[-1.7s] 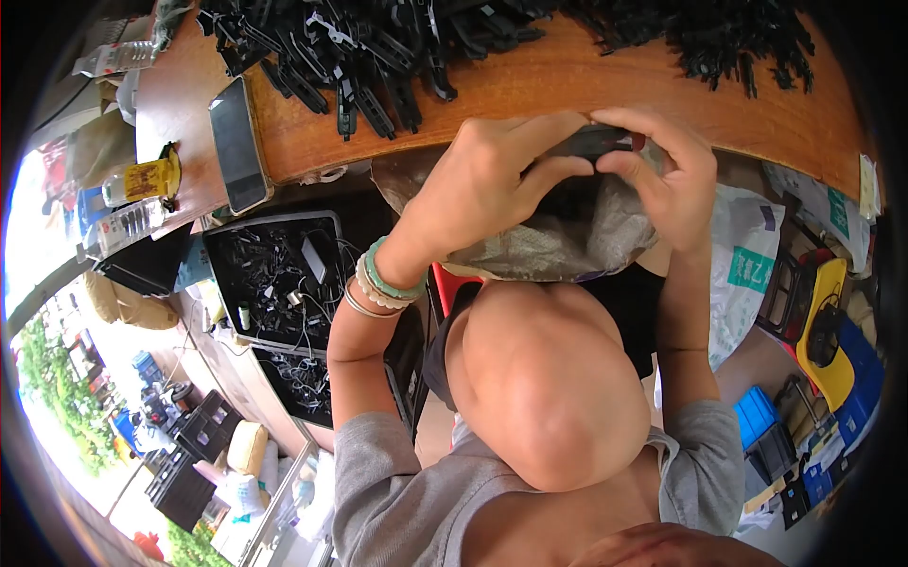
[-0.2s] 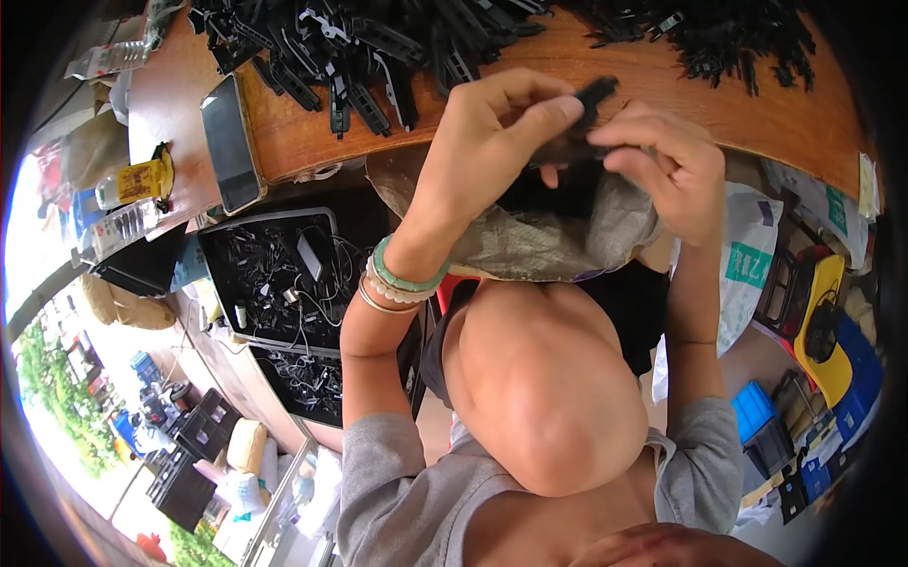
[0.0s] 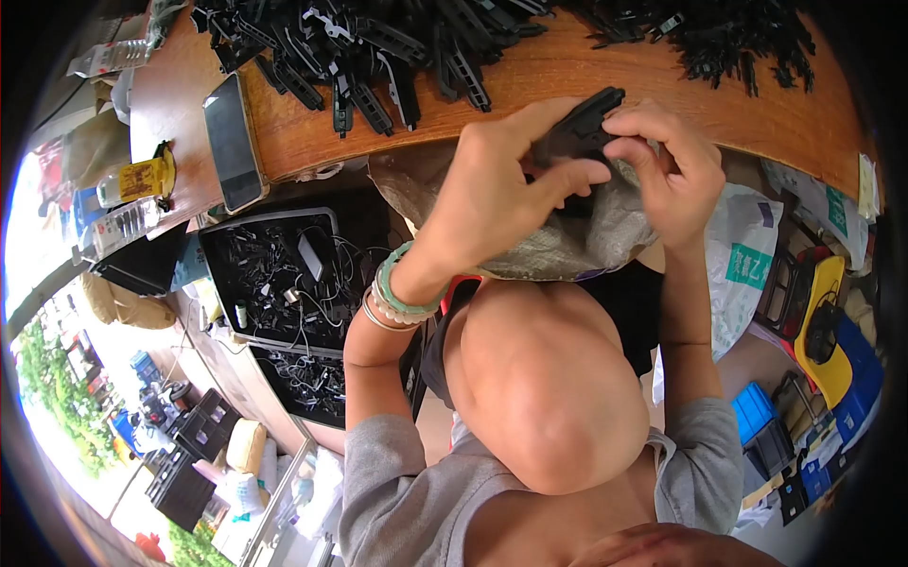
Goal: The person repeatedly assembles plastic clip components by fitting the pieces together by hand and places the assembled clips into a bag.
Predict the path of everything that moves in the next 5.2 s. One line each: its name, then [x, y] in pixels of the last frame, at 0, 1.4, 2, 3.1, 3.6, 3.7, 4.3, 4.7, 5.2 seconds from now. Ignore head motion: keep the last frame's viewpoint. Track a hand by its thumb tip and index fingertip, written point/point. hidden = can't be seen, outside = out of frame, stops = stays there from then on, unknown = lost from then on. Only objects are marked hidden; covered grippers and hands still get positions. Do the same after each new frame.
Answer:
black plastic clip body: [468, 78] [485, 78] [544, 120] [570, 153] hidden hidden hidden hidden hidden
small black clip lever: hidden [614, 32] [597, 144] [604, 159] hidden hidden hidden hidden hidden
black plastic clip body: hidden hidden [442, 63] [442, 63] [450, 57] [459, 69] [526, 115] [549, 136] [564, 158]
small black clip lever: hidden hidden [620, 41] [620, 41] [606, 57] [601, 56] [561, 149] [584, 151] [597, 160]
left hand: [581, 152]/[582, 125] [471, 102]/[487, 69] [543, 109]/[557, 104] [570, 187]/[574, 145] [456, 75]/[435, 87] [460, 84]/[442, 98] [513, 124]/[521, 99] [547, 165]/[545, 123] [558, 181]/[561, 143]
right hand: [604, 140]/[609, 121] [593, 24]/[605, 12] [596, 150]/[589, 130] [598, 155]/[596, 132] [619, 60]/[616, 44] [610, 68]/[611, 53] [577, 142]/[563, 123] [583, 140]/[584, 110] [578, 161]/[585, 131]

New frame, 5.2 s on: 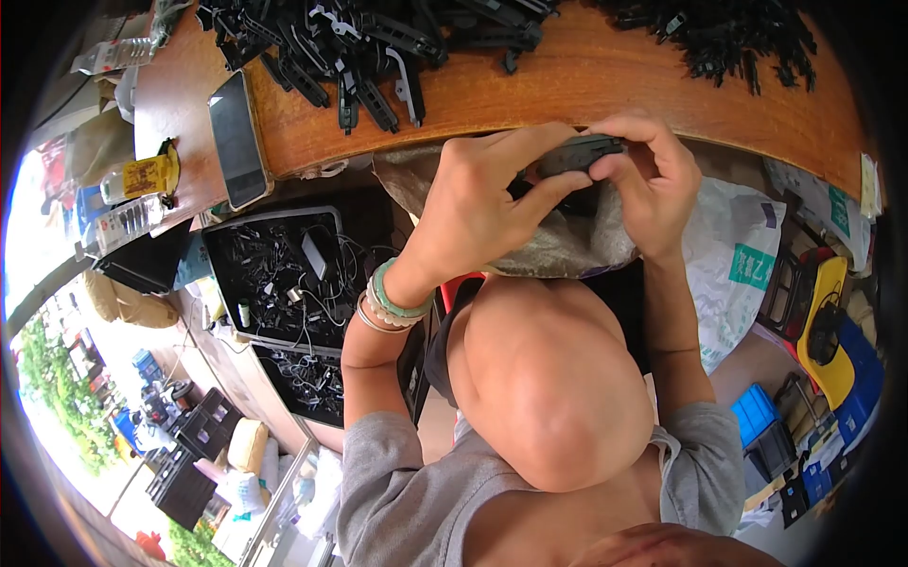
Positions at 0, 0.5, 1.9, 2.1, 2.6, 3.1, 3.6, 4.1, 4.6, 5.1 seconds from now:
black plastic clip body: hidden hidden [564, 120] [578, 129] [577, 133] hidden hidden hidden hidden hidden
small black clip lever: hidden [658, 33] [603, 132] [611, 141] [612, 139] hidden hidden hidden hidden hidden
black plastic clip body: hidden hidden hidden hidden hidden hidden [513, 41] [578, 94] [584, 133] [579, 156]
small black clip lever: hidden hidden [590, 46] [590, 46] [590, 46] [590, 46] [607, 49] [602, 118] [611, 144] [604, 158]
left hand: [564, 177]/[567, 138] [480, 69]/[490, 45] [570, 147]/[566, 97] [570, 153]/[577, 103] [572, 151]/[576, 111] [545, 94]/[550, 66] [514, 27]/[516, 13] [562, 90]/[570, 79] [576, 159]/[581, 113] [573, 172]/[580, 138]
right hand: [583, 157]/[590, 127] [649, 29]/[646, 9] [599, 132]/[607, 104] [600, 138]/[604, 94] [599, 138]/[603, 105] [589, 153]/[594, 135] [600, 57]/[601, 34] [610, 126]/[601, 101] [601, 144]/[607, 101] [622, 137]/[617, 106]

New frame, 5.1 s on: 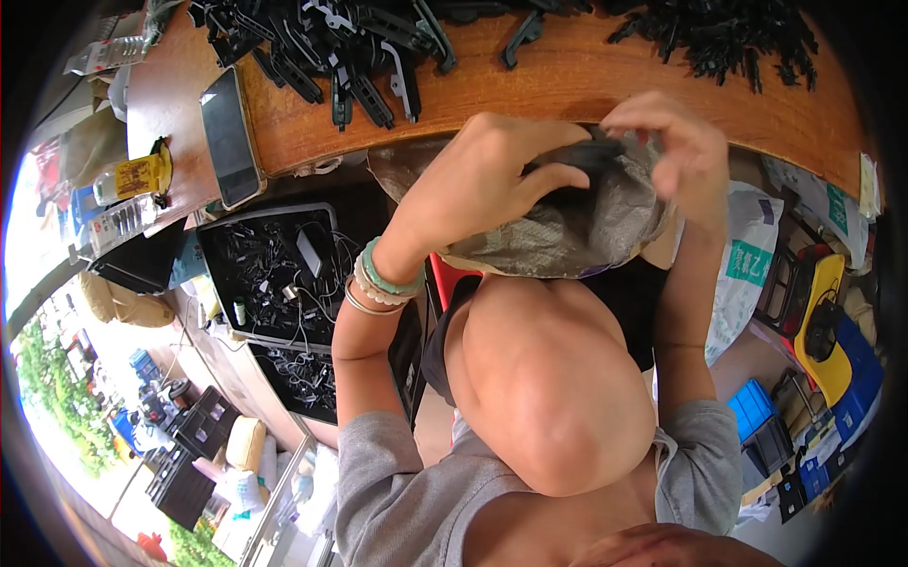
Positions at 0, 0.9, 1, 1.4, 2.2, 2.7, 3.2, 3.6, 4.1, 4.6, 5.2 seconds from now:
black plastic clip body: hidden [574, 85] [566, 92] [580, 98] [613, 124] hidden hidden hidden hidden hidden hidden
small black clip lever: hidden [600, 105] [602, 105] [610, 116] [639, 132] hidden hidden hidden hidden hidden hidden
black plastic clip body: hidden hidden hidden hidden hidden hidden hidden hidden [591, 14] [514, 99] [551, 101]
left hand: [572, 170]/[580, 134] [568, 107]/[568, 83] [579, 123]/[574, 85] [573, 125]/[575, 86] [602, 150]/[605, 109] [543, 22]/outside [524, 41]/[561, 8] [557, 74]/[591, 38] [592, 1]/outside [505, 57]/[533, 57] [540, 89]/[553, 80]
right hand: [623, 133]/[619, 102] [610, 112]/[603, 85] [611, 114]/[604, 88] [612, 124]/[607, 96] [619, 130]/[624, 98] [664, 23]/[663, 6] [630, 6]/outside [638, 13]/[646, 6] [616, 43]/[621, 15] [619, 110]/[587, 84] [593, 125]/[579, 91]

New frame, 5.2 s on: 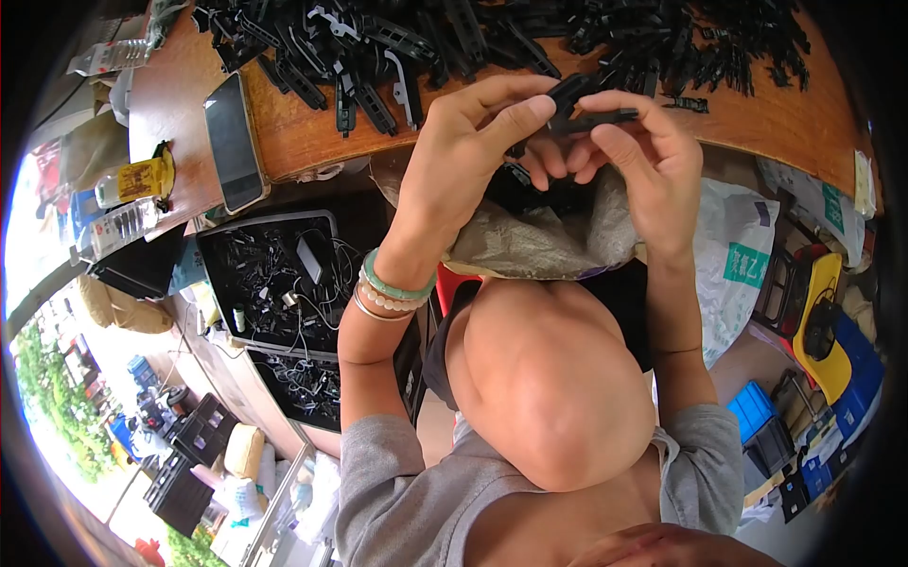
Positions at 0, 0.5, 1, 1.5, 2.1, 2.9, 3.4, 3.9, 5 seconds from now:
black plastic clip body: [550, 108] [565, 126] [582, 158] [573, 192] hidden hidden hidden hidden hidden
small black clip lever: [596, 120] [600, 140] [613, 165] hidden hidden hidden hidden hidden hidden
black plastic clip body: [531, 48] [531, 48] [531, 48] [531, 48] [597, 115] [584, 145] [594, 162] hidden hidden
small black clip lever: [687, 103] [687, 103] [687, 103] [687, 103] [668, 146] [613, 157] [622, 170] hidden hidden
left hand: [540, 96]/[553, 88] [565, 160]/[559, 112] [570, 176]/[582, 138] [549, 125]/[561, 97] [587, 119]/[580, 91] [587, 176]/[586, 123] [588, 190]/[589, 148] [543, 137]/[547, 120] [561, 61]/[586, 75]
right hand: [591, 131]/[578, 98] [587, 151]/[585, 120] [588, 173]/[603, 132] [613, 162]/[612, 145] [673, 147]/[680, 115] [604, 165]/[606, 142] [598, 177]/[608, 140] [623, 138]/[631, 122] [625, 161]/[625, 139]

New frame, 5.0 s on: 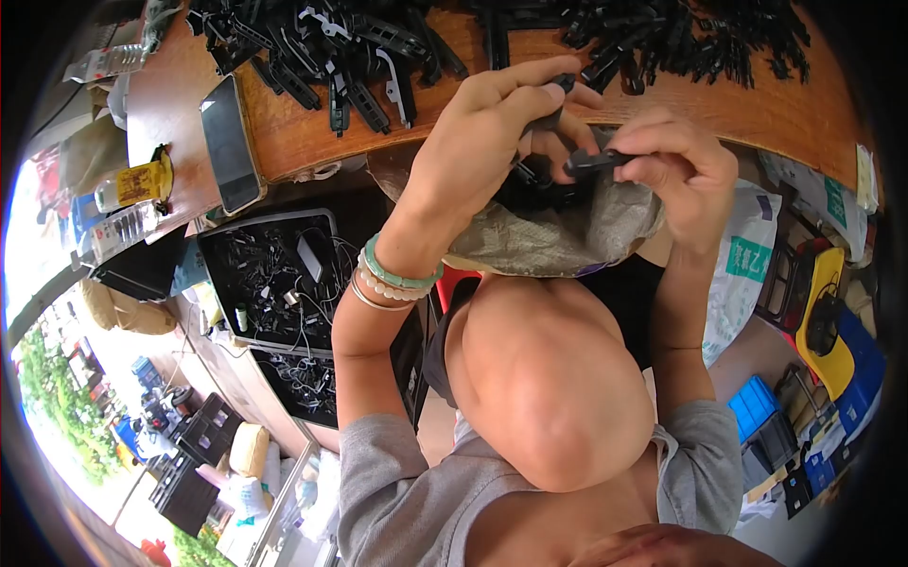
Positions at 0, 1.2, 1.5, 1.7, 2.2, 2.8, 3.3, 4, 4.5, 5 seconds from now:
black plastic clip body: [549, 102] [591, 151] hidden hidden hidden hidden hidden hidden hidden hidden
small black clip lever: [596, 162] [626, 154] hidden hidden hidden hidden hidden hidden hidden hidden
black plastic clip body: [495, 37] [495, 37] [495, 37] [496, 41] [503, 39] [540, 87] [556, 93] [559, 118] [573, 121] hidden
small black clip lever: hidden hidden hidden hidden hidden [581, 97] [583, 103] [601, 118] [615, 125] hidden
left hand: [551, 55]/[579, 68] [585, 171]/[594, 130] [563, 175]/[571, 131] [524, 77]/[521, 52] [508, 60]/[488, 53] [516, 72]/[545, 68] [562, 121]/[565, 82] [561, 139]/[565, 97] [569, 144]/[572, 102] [524, 9]/outside
right hand: [621, 156]/[619, 133] [605, 158]/[618, 127] [620, 158]/[619, 132] [660, 45]/[645, 24] [670, 6]/outside [606, 94]/[592, 74] [602, 105]/[595, 87] [585, 125]/[587, 87] [591, 128]/[596, 95] [628, 48]/[622, 29]

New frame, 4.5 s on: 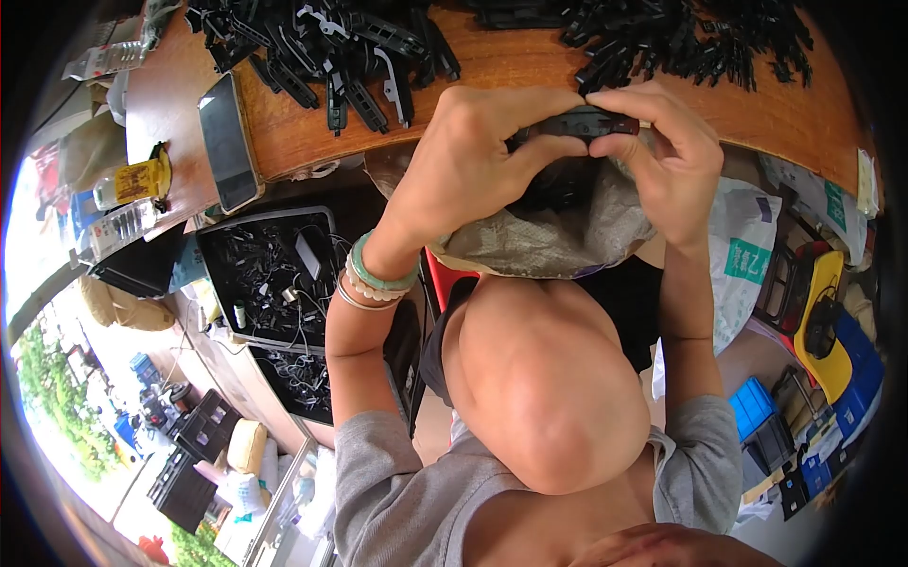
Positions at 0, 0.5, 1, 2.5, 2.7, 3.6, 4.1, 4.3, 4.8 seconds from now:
black plastic clip body: hidden hidden hidden [510, 31] [535, 25] [554, 90] [574, 100] [569, 105] [563, 114]
small black clip lever: hidden hidden hidden hidden [576, 71] [589, 98] [596, 119] stops
left hand: [566, 146]/[569, 103] [523, 9]/outside [519, 15]/[514, 5] [554, 119]/[549, 94] [521, 36]/[521, 24] [559, 118]/[559, 73] [562, 132]/[569, 83] [562, 130]/[567, 87] [564, 133]/[564, 93]
right hand: [589, 130]/[594, 97] [628, 49]/[622, 29] [660, 40]/[657, 24] [613, 97]/[610, 78] [604, 67]/[588, 49] [593, 99]/[591, 83] [601, 106]/[595, 70] [598, 115]/[579, 60] [602, 112]/[585, 83]

